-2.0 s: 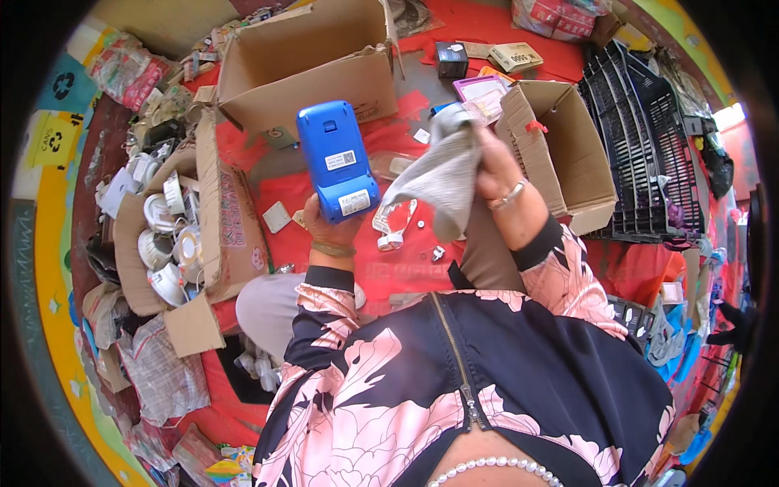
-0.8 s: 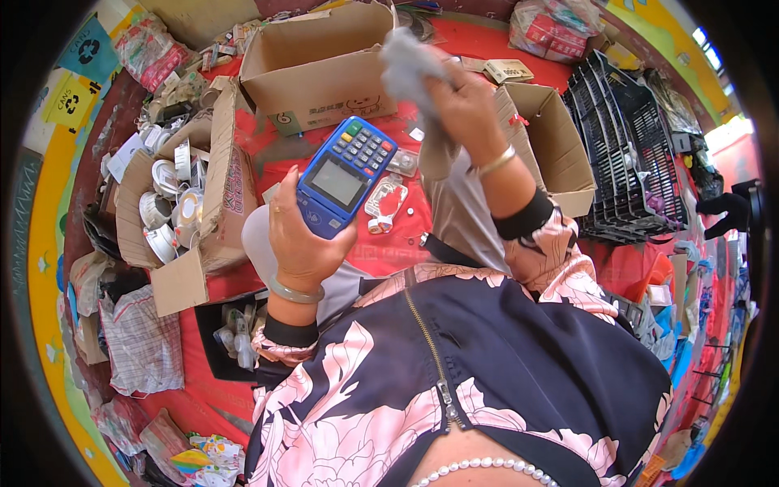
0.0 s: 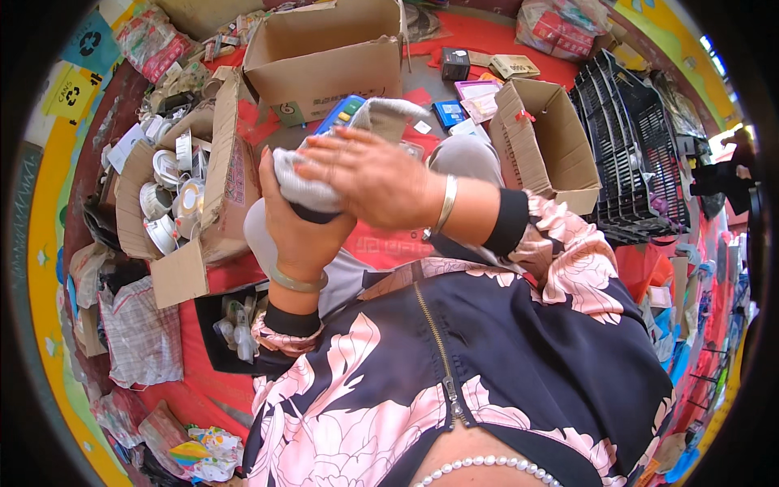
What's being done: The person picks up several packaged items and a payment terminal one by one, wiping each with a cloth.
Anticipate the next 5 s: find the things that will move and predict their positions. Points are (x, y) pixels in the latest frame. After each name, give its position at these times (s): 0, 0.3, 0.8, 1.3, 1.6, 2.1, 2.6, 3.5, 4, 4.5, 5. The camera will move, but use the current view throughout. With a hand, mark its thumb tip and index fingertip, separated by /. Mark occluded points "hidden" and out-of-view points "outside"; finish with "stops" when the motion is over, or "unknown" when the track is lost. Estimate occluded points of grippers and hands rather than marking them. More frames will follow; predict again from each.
blue payment terminal: (331, 156) (359, 185) (376, 208) (341, 172) (333, 180) (359, 187) (363, 212) (359, 210) (342, 184) (325, 185) (334, 192)
grey wiping cloth: (329, 164) (406, 90) (385, 170) (391, 175) (415, 132) (392, 139) (353, 170) (334, 149) (410, 115) (349, 158) (358, 171)
left hand: (353, 199)/(269, 151) (361, 219)/(299, 165) (349, 222)/(335, 138) (282, 177)/(333, 135) (268, 175)/(330, 135) (291, 185)/(348, 148) (377, 226)/(378, 166) (308, 163)/(352, 143) (298, 162)/(331, 148) (279, 159)/(311, 144) (297, 161)/(322, 143)
right hand: (343, 187)/(304, 161) (389, 71)/(379, 69) (387, 189)/(361, 159) (382, 136)/(365, 152) (407, 105)/(393, 110) (384, 99)/(373, 112) (355, 169)/(335, 147) (333, 140)/(332, 118) (403, 74)/(393, 68) (345, 169)/(326, 154) (340, 144)/(324, 121)

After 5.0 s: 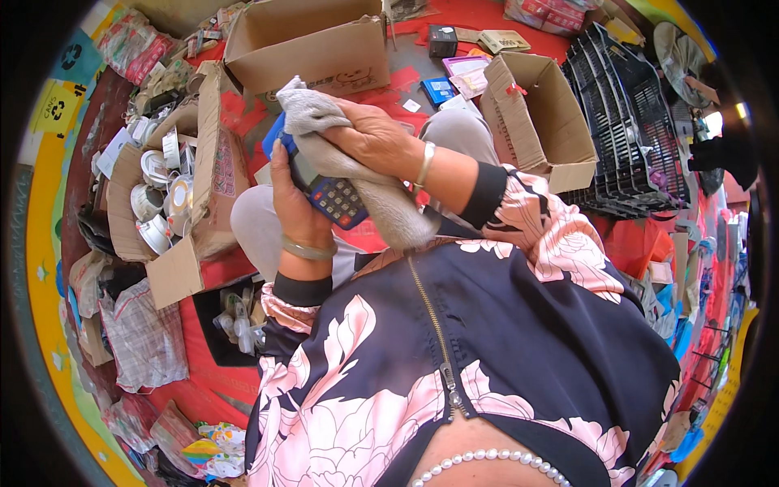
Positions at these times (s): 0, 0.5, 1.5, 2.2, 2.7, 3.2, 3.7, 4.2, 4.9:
blue payment terminal: (319, 177) (301, 169) (288, 165) (328, 182) (296, 157) (345, 154) (332, 174) (352, 176) (324, 174)
grey wiping cloth: (341, 152) (386, 114) (364, 180) (302, 115) (345, 170) (393, 108) (337, 131) (330, 115) (414, 58)
left hand: (278, 148)/(303, 127) (249, 157)/(275, 138) (251, 152)/(275, 131) (272, 148)/(301, 120) (250, 157)/(269, 136) (255, 152)/(310, 124) (296, 169)/(333, 149) (308, 166)/(336, 149) (279, 186)/(321, 159)
right hand: (320, 127)/(303, 104) (376, 90)/(364, 81) (351, 159)/(352, 145) (295, 110)/(282, 86) (337, 173)/(330, 127) (375, 94)/(363, 78) (342, 133)/(328, 105) (314, 133)/(306, 95) (398, 22)/(403, 15)

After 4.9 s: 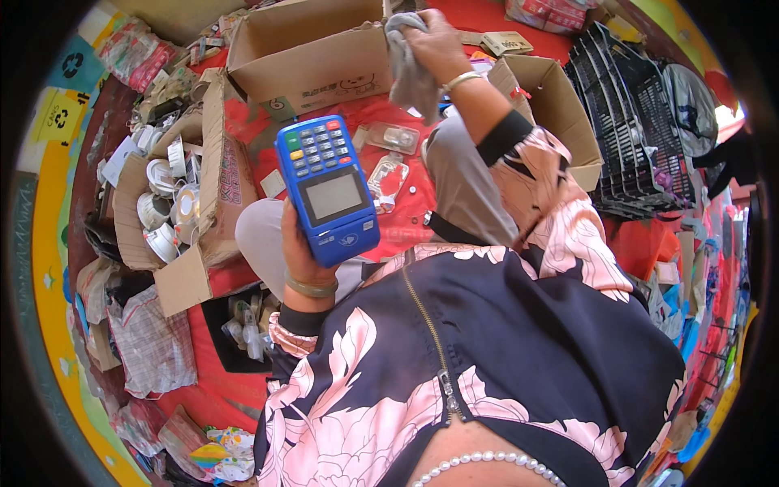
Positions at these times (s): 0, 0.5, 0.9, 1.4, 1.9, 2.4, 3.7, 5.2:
blue payment terminal: (326, 189) (319, 198) (298, 192) (295, 190) (285, 198) (296, 195) (298, 173) (261, 152)
grey wiping cloth: (410, 67) (297, 130) (356, 135) (336, 188) (284, 168) (269, 165) (374, 209) (365, 126)
left hand: (282, 202)/(323, 174) (277, 211)/(306, 181) (261, 217)/(287, 183) (269, 208)/(295, 178) (257, 206)/(280, 176) (246, 209)/(279, 166) (253, 183)/(286, 142) (215, 169)/(250, 134)
right hand: (392, 31)/(397, 24) (311, 151)/(302, 133) (343, 121)/(329, 110) (345, 184)/(329, 176) (336, 215)/(296, 216) (306, 222)/(278, 216) (347, 90)/(324, 100) (387, 123)/(385, 124)

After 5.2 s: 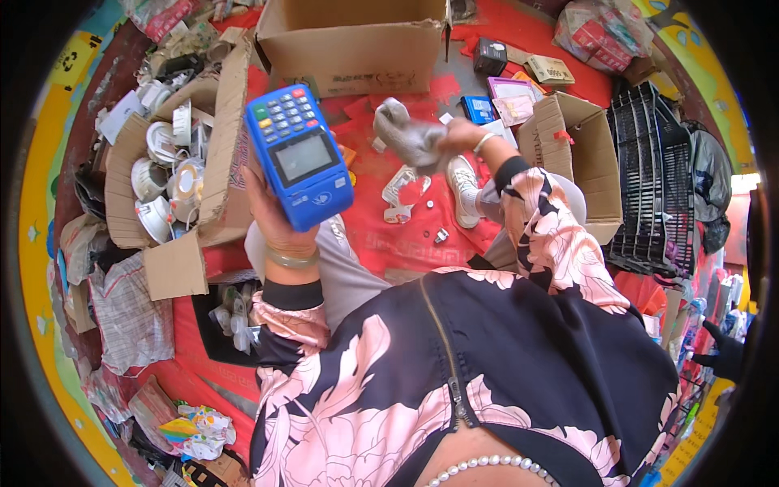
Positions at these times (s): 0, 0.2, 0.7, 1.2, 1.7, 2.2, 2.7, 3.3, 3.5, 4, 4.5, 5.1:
blue payment terminal: (299, 156) (313, 197) (351, 235) (403, 273) (408, 251) (333, 232) (356, 257) (370, 229) (378, 228) (383, 221) (407, 232) (415, 265)
grey wiping cloth: (408, 134) (431, 87) (352, 202) (382, 159) (403, 129) (381, 199) (391, 196) (399, 172) (411, 182) (420, 193) (425, 168) (365, 187)
left hand: (240, 168)/(288, 129) (252, 196)/(308, 154) (315, 216)/(346, 181) (403, 257)/(363, 179) (374, 223)/(365, 173) (312, 201)/(316, 171) (319, 225)/(327, 175) (343, 220)/(359, 185) (360, 214)/(365, 182) (333, 206)/(352, 178) (372, 217)/(380, 177) (363, 211)/(387, 190)
right hand: (435, 139)/(432, 140) (460, 112)/(452, 112) (354, 259)/(329, 202) (352, 169)/(343, 135) (377, 146)/(370, 131) (353, 223)/(343, 187) (366, 175)/(350, 183) (378, 178)/(372, 157) (394, 152)/(387, 145) (400, 177)/(380, 161) (407, 159)/(393, 144) (368, 204)/(360, 164)

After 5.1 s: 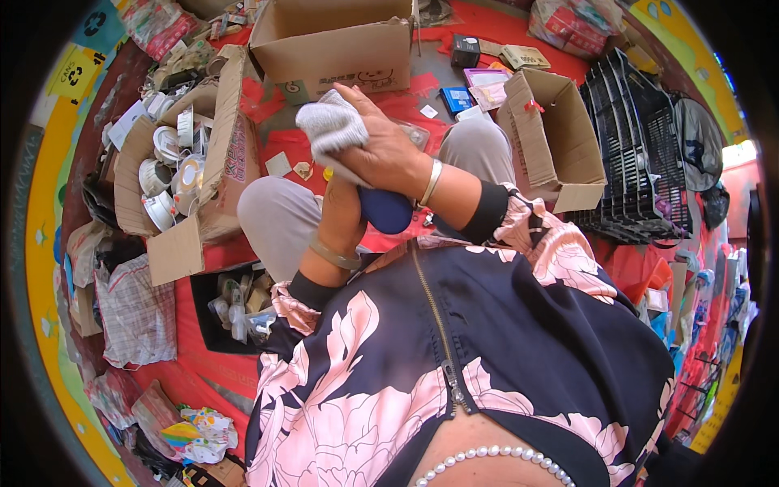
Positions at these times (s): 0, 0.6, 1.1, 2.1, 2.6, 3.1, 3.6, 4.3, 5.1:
blue payment terminal: (377, 189) (319, 159) (205, 231) (254, 288) (254, 287) stops
grey wiping cloth: (333, 131) (314, 145) (367, 177) (461, 145) (427, 146) (412, 141) (386, 141) (426, 55) (345, 113)
clear blister pack with white device: (411, 134) (411, 134) (411, 134) (411, 134) (411, 134) (396, 128) (347, 98) (342, 160) (370, 182)
left hand: (333, 152)/(357, 144) (275, 146)/(310, 122) (165, 251)/(177, 221) (263, 272)/(261, 282) (213, 225)/(209, 216) (242, 199)/(241, 188) (299, 137)/(298, 125) (330, 177)/(348, 157) (369, 195)/(375, 152)
right hand: (333, 138)/(326, 111) (312, 164)/(306, 127) (375, 153)/(362, 155) (458, 117)/(453, 113) (422, 146)/(433, 138) (410, 136)/(419, 132) (381, 115)/(382, 106) (435, 31)/(418, 19) (359, 111)/(352, 85)

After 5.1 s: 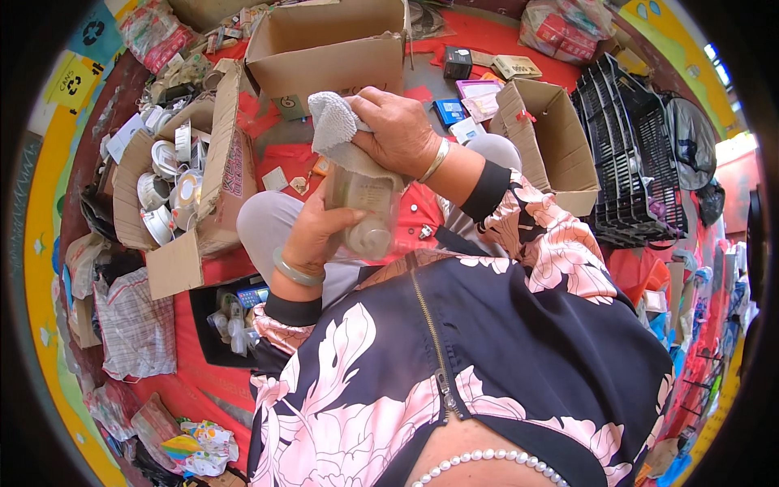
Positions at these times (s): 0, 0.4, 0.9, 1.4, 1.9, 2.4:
grey wiping cloth: (337, 131) (420, 76) (331, 145) (334, 147) (349, 137) (308, 151)
clear blister pack with white device: (363, 198) (320, 186) (344, 188) (349, 186) (351, 177) (352, 200)
left hand: (362, 211)/(368, 169) (319, 209)/(320, 167) (354, 207)/(333, 152) (355, 209)/(338, 150) (357, 206)/(332, 150) (357, 220)/(352, 162)
right hand: (351, 129)/(344, 103) (423, 54)/(412, 41) (345, 138)/(331, 130) (354, 139)/(334, 132) (365, 128)/(353, 114) (339, 135)/(315, 117)

